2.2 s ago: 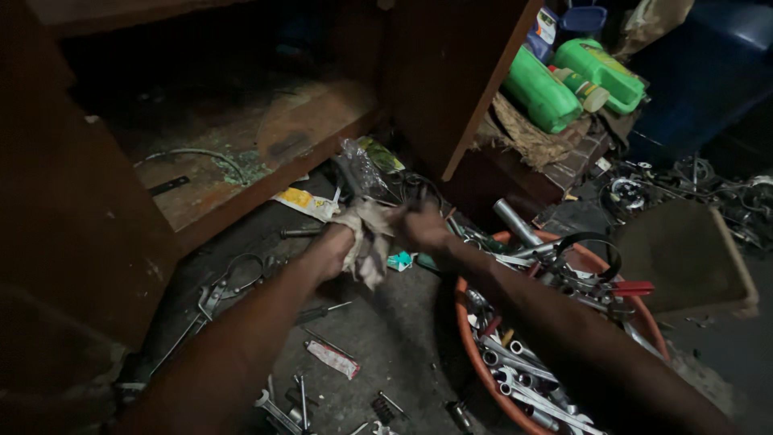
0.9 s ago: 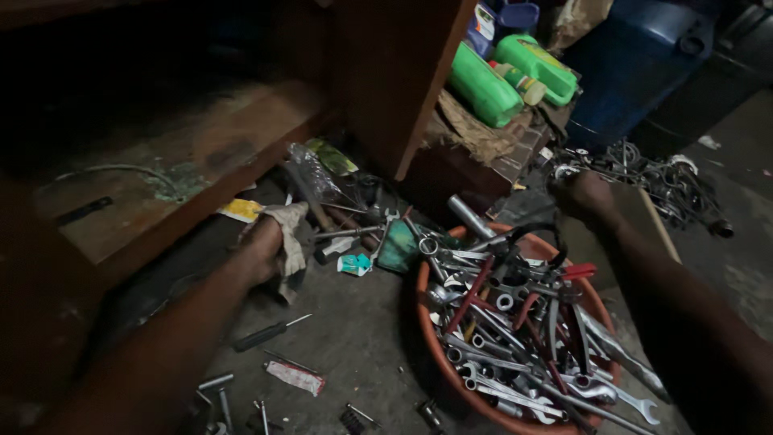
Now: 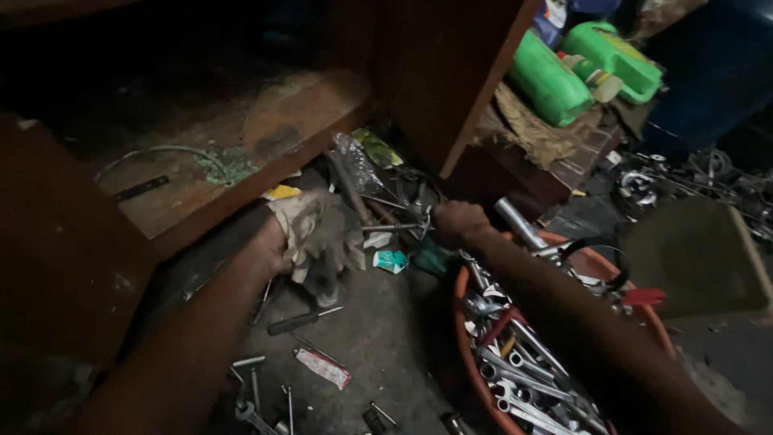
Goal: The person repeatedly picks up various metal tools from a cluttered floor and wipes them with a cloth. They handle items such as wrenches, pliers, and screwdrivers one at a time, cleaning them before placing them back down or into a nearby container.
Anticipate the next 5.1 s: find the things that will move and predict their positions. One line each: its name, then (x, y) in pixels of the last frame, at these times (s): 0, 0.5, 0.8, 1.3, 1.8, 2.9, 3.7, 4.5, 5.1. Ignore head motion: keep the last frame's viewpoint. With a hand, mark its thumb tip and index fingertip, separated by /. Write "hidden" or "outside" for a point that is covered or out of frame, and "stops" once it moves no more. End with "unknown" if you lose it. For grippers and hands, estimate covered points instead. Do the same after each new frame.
dirty beige cloth: (316, 239) (293, 246) (318, 249) (316, 251) (312, 258) (347, 232) (361, 277) (368, 273) (400, 239)
silver open-ended wrench: (426, 222) (397, 209) (409, 223) (404, 230) hidden (328, 304) (342, 238) (379, 240) (427, 211)
left hand: (317, 195)/(337, 206) (298, 211)/(315, 223) (318, 216)/(335, 232) (322, 221)/(339, 240) (312, 224)/(334, 239) (329, 209)/(335, 212) (374, 249)/(372, 255) (379, 269)/(383, 278) (407, 212)/(410, 225)
right hand: (443, 227)/(446, 227) (402, 236)/(415, 217) (412, 249)/(423, 224) (408, 267)/(421, 258) (396, 261)/(407, 259) (353, 298)/(355, 305) (386, 289)/(392, 268) (386, 211)/(391, 232) (456, 174)/(442, 190)

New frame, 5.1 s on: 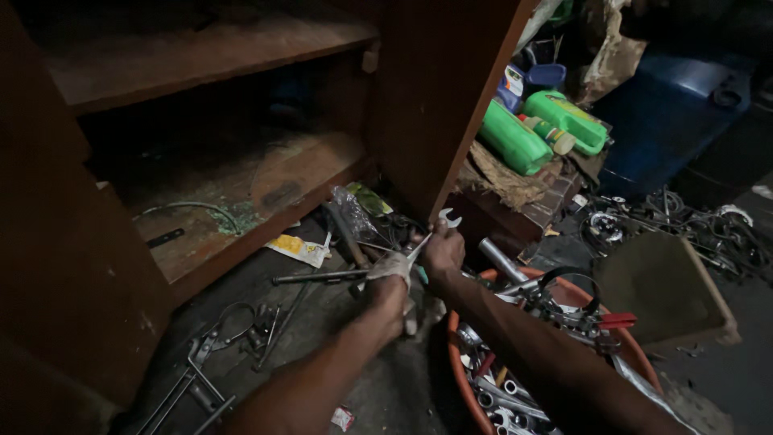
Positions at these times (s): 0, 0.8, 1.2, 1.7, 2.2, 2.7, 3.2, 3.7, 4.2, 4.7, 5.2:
dirty beige cloth: (396, 278) (366, 250) (335, 257) (366, 255) (360, 246) (354, 243) (362, 271) (268, 316) (203, 325) (305, 320) (386, 319)
silver open-ended wrench: (426, 239) hidden hidden hidden hidden (554, 216) hidden hidden hidden hidden hidden
black-handled screwdriver: (323, 359) (323, 359) (323, 359) (323, 359) (323, 359) (323, 359) (323, 359) (323, 359) (296, 363) (328, 290) (428, 262)
left hand: (402, 254)/(405, 265) (374, 243)/(372, 250) (346, 247)/(342, 248) (382, 256)/(376, 256) (377, 238)/(372, 245) (378, 228)/(380, 236) (357, 237)/(362, 247) (267, 290)/(275, 291) (196, 293)/(209, 293) (309, 299)/(315, 313) (403, 284)/(406, 301)
right hand: (443, 219)/(432, 233) (379, 273)/(375, 269) (366, 285)/(358, 259) (399, 279)/(397, 274) (383, 286)/(391, 270) (551, 237)/(550, 227) (497, 256)/(506, 240) (352, 338)/(345, 328) (317, 362)/(315, 354) (331, 272)/(321, 277) (418, 258)/(423, 273)

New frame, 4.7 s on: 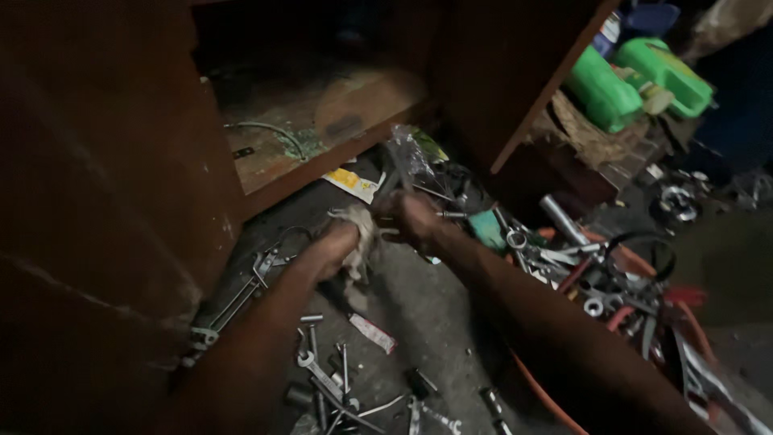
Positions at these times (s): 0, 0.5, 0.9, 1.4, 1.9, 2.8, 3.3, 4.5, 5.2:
dirty beige cloth: (358, 244) (437, 251) (481, 282) (475, 256) (386, 287) (288, 329) (277, 339) (396, 271) (361, 309)
black-handled screwdriver: (386, 215) (493, 202) (753, 219) (652, 272) (646, 305) stops
steel combination wrench: (321, 375) (321, 375) (321, 375) (321, 375) (321, 375) (321, 375) (364, 375) (414, 307) (378, 316)
left hand: (363, 225)/(367, 239) (459, 219)/(460, 236) (511, 239)/(510, 258) (512, 204)/(507, 225) (372, 230)/(409, 250) (272, 268)/(299, 282) (252, 286)/(284, 293) (386, 253)/(405, 252) (353, 273)/(375, 284)
right hand: (388, 200)/(377, 204) (479, 195)/(480, 212) (714, 222)/(720, 238) (633, 271)/(647, 278) (477, 333)/(467, 324) (359, 395)/(331, 365) (383, 356)/(385, 348) (422, 317)/(419, 312) (387, 318)/(387, 317)

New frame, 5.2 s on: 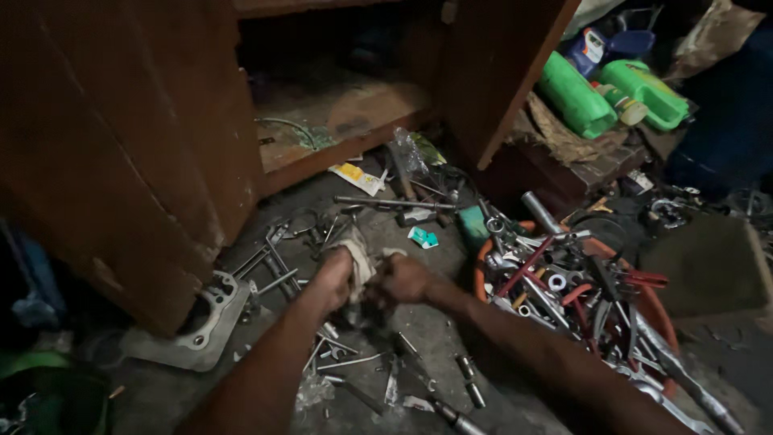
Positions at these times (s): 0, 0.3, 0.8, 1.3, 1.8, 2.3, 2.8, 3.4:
dirty beige cloth: (360, 273) (377, 276) (358, 290) (370, 256) (379, 268) (397, 228) (392, 239) (351, 229)
steel combination wrench: (374, 280) (389, 229) (439, 210) (386, 238) (393, 247) (433, 228) (474, 236) (577, 241)
left hand: (356, 243)/(373, 253) (379, 248)/(389, 251) (341, 238)/(362, 249) (358, 219)/(379, 223) (381, 215)/(389, 219) (404, 216)/(408, 216) (401, 234)/(393, 229) (326, 207)/(345, 213)
right hand: (381, 278)/(381, 279) (388, 222)/(383, 235) (441, 203)/(440, 211) (381, 245)/(388, 230) (392, 250)/(408, 252) (430, 242)/(428, 241) (473, 258)/(475, 252) (580, 250)/(588, 242)

